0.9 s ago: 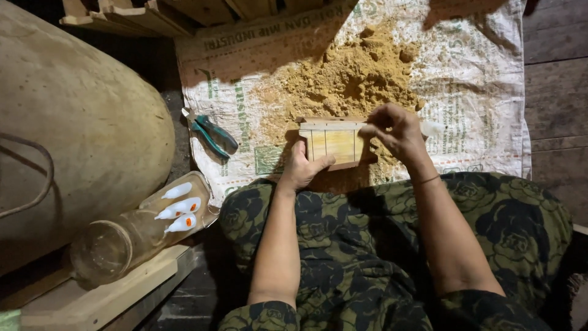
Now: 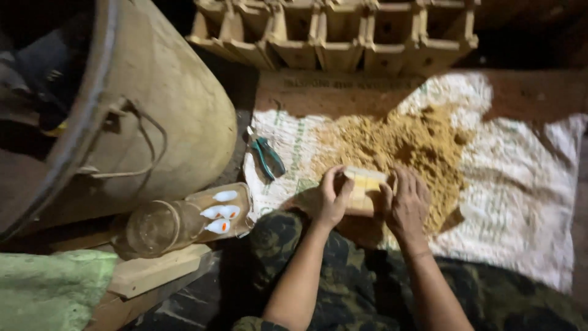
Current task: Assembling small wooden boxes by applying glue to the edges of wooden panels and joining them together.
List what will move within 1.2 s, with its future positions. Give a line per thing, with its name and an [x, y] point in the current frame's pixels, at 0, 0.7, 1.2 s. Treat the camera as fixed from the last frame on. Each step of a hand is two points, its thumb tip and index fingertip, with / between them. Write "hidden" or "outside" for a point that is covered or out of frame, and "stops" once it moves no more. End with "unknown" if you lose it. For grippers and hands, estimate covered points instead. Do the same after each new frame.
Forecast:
left hand: [353, 173]/[347, 170] outside outside

